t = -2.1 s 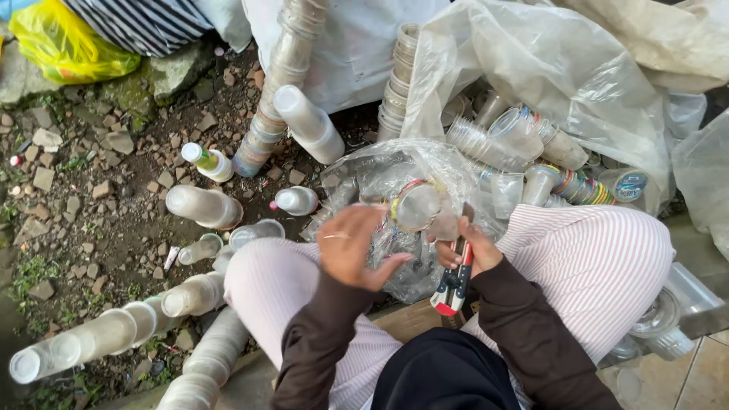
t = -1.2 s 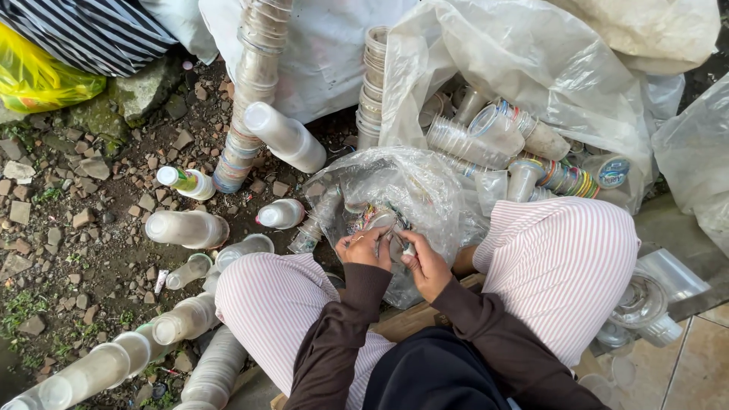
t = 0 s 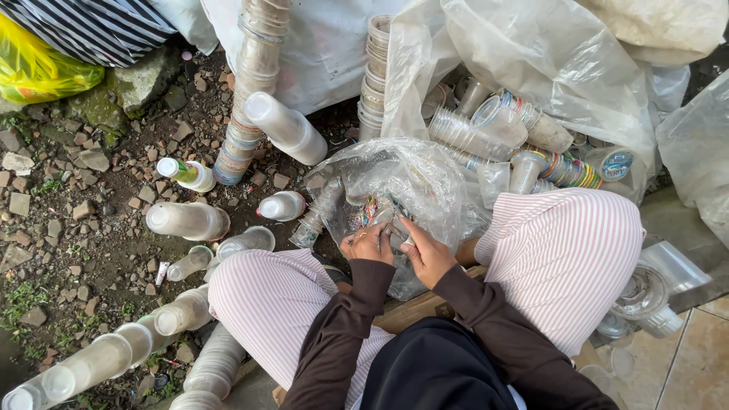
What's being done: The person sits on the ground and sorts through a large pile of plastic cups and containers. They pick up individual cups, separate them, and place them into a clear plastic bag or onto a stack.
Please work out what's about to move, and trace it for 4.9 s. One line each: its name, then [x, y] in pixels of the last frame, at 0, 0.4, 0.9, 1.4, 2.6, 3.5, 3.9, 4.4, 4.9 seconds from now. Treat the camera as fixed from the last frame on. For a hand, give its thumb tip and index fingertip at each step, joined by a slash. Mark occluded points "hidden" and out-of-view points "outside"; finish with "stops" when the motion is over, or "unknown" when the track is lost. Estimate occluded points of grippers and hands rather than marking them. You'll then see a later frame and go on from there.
right hand: [404, 244]/[400, 216] [402, 245]/[394, 217] [401, 229]/[396, 207] [411, 222]/[401, 208] [400, 239]/[392, 214] [399, 226]/[391, 200] [398, 240]/[388, 216] stops

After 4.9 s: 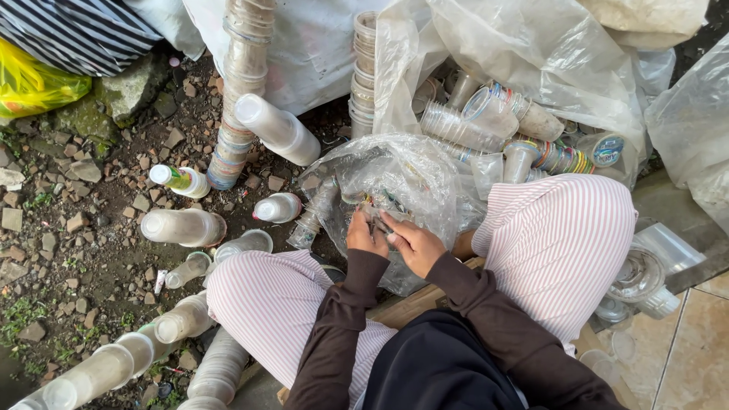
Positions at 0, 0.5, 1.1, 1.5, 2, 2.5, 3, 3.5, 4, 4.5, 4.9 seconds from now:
left hand: [377, 228]/[375, 224] [382, 228]/[385, 230] [385, 229]/[385, 230] [389, 231]/[387, 234] [388, 232]/[386, 233] [380, 227]/[386, 234] [380, 226]/[383, 231] [382, 228]/[385, 230] [384, 228]/[387, 233] stops
right hand: [390, 237]/[380, 215] [394, 237]/[383, 209] [397, 237]/[386, 212] [391, 227]/[381, 201] [399, 236]/[385, 211] [397, 239]/[384, 210] [390, 232]/[381, 204] [397, 237]/[386, 211] [394, 234]/[384, 207] [394, 228]/[388, 206] [394, 216]/[390, 203]

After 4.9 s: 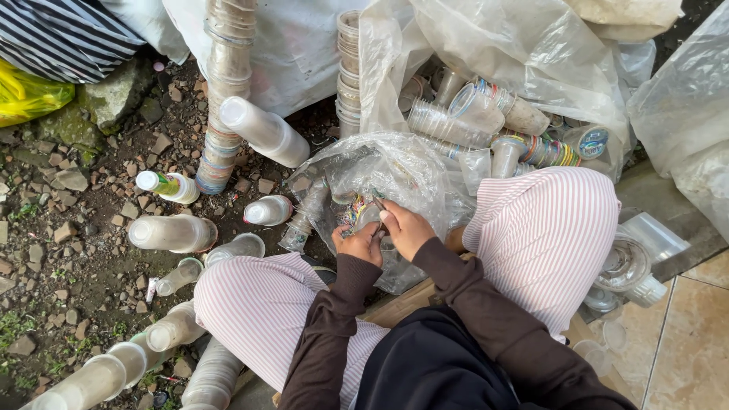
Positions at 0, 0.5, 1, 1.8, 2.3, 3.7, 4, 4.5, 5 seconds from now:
red and white utility knife: [398, 225] [395, 236] [403, 240] [396, 234] [397, 236] [399, 236] [397, 234] [405, 235] [399, 236]
right hand: [382, 216]/[379, 203] [383, 239]/[371, 212] [380, 241]/[369, 211] [382, 236]/[371, 211] [390, 231]/[379, 210] [384, 237]/[375, 215] [382, 231]/[373, 209] [398, 210]/[387, 199] [386, 237]/[378, 217]

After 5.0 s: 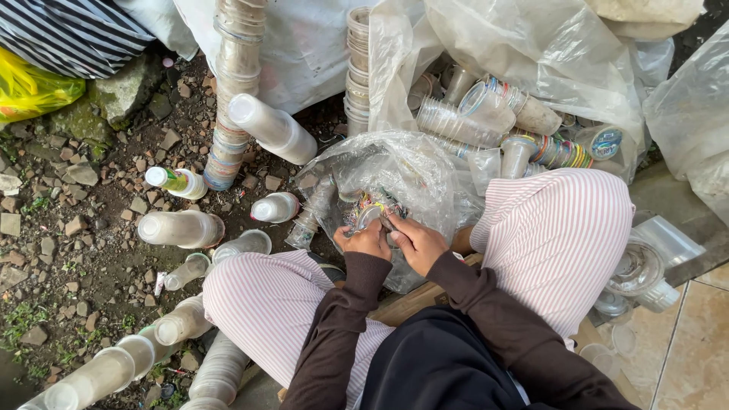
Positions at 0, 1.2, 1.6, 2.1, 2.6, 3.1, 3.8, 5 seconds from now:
right hand: [394, 235]/[386, 215] [395, 238]/[385, 212] [391, 235]/[380, 209] [393, 225]/[384, 203] [395, 218]/[384, 206] [391, 238]/[381, 208] [388, 235]/[384, 216] [388, 232]/[386, 218]

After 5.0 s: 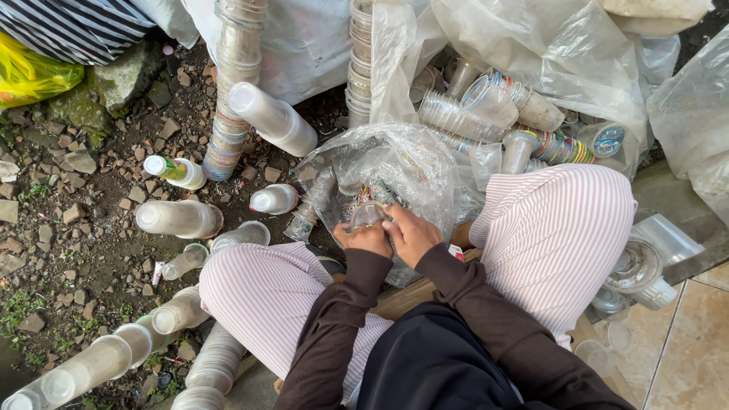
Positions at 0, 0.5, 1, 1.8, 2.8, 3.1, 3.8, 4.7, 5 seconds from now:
clear plastic cup: [366, 218] [365, 215] [377, 220] [398, 199] [375, 207] [377, 205] [357, 206] [351, 212] [355, 212]
red and white utility knife: [413, 232] [411, 233] [414, 224] [431, 199] [414, 221] [416, 225] [411, 239] [411, 242] [405, 231]
left hand: [381, 227]/[381, 231] [377, 228]/[379, 230] [385, 233]/[390, 234] [395, 222]/[404, 208] [377, 216]/[370, 217] [386, 218]/[378, 220] [375, 216]/[370, 213] [369, 221]/[367, 225] [371, 220]/[366, 225]
right hand: [387, 225]/[385, 211] [398, 230]/[386, 207] [397, 219]/[394, 210] [414, 199]/[418, 196] [412, 232]/[417, 208] [403, 216]/[396, 202] [390, 237]/[388, 202] [382, 237]/[378, 218] [390, 223]/[382, 204]

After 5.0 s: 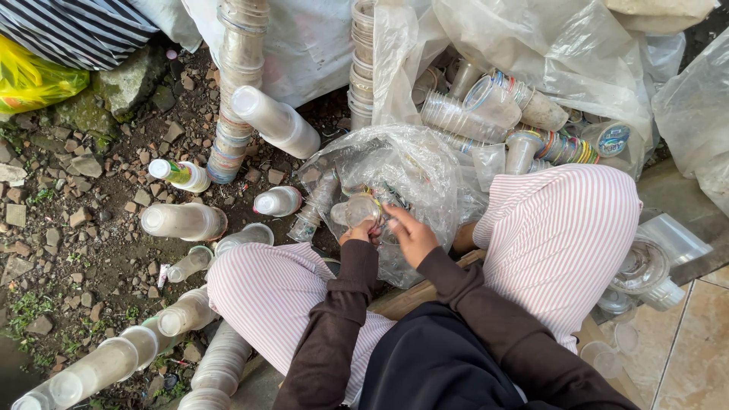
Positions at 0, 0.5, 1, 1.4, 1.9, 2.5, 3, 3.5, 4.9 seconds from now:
red and white utility knife: [406, 230] [417, 241] [413, 241] [398, 232] [411, 243] [411, 240] [411, 254] [417, 249] [420, 238]
right hand: [390, 223]/[382, 204] [389, 236]/[384, 206] [384, 234]/[378, 209] [387, 226]/[379, 207] [384, 234]/[381, 206] [381, 232]/[377, 215] [398, 219]/[387, 212] [403, 213]/[392, 207] [389, 229]/[389, 202]

